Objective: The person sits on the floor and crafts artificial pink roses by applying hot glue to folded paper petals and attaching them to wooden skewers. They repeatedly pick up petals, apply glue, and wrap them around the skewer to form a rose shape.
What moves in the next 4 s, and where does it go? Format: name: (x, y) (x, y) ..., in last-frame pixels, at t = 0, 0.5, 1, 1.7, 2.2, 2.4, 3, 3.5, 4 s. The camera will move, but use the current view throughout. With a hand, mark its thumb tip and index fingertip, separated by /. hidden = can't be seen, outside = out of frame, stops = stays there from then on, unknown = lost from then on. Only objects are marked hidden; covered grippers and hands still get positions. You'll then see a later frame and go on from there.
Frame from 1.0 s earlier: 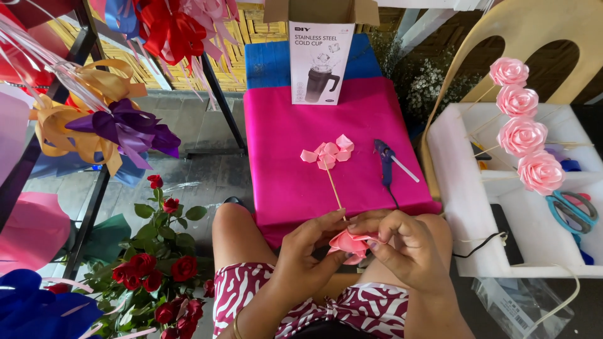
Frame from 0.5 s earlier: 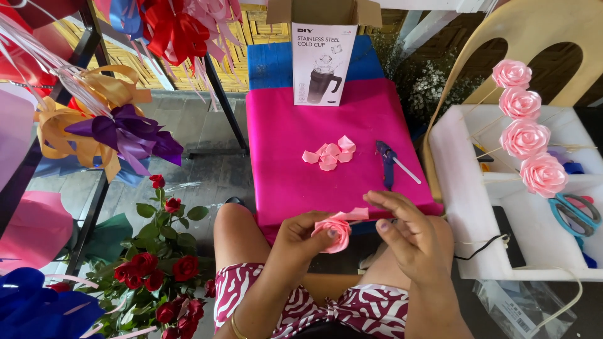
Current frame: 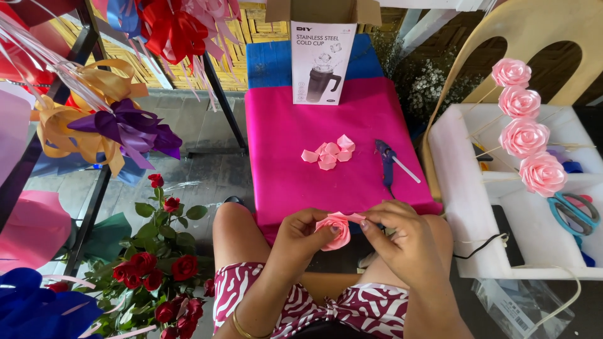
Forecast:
pink ribbon rose on a wooden skewer: (334, 231) (332, 230) (332, 229) (345, 241) (347, 244) (340, 235) (334, 235) stops
left hand: (338, 229)/(338, 225) (335, 225)/(332, 221) (337, 226)/(325, 231) (351, 240)/(340, 211) (352, 243)/(343, 211) (345, 234)/(334, 205) (337, 222)/(348, 208) (307, 205)/(347, 208) (300, 197)/(342, 195)
right hand: (361, 222)/(356, 218) (347, 232)/(344, 230) (344, 233)/(345, 227) (342, 251)/(332, 233) (343, 249)/(332, 234) (349, 247)/(341, 203) (336, 235)/(330, 223) (326, 238)/(329, 224) (326, 233)/(325, 228)

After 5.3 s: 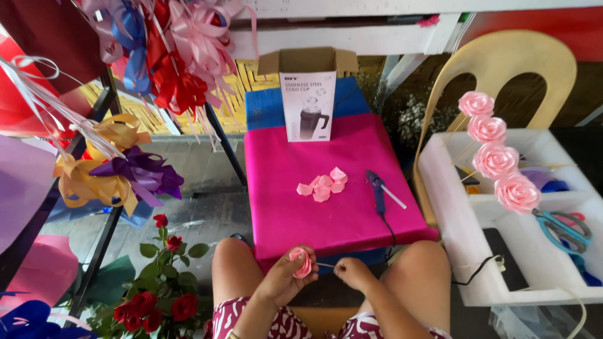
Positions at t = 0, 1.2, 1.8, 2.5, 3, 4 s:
left hand: (305, 255)/(312, 254) (296, 249)/(308, 269) stops

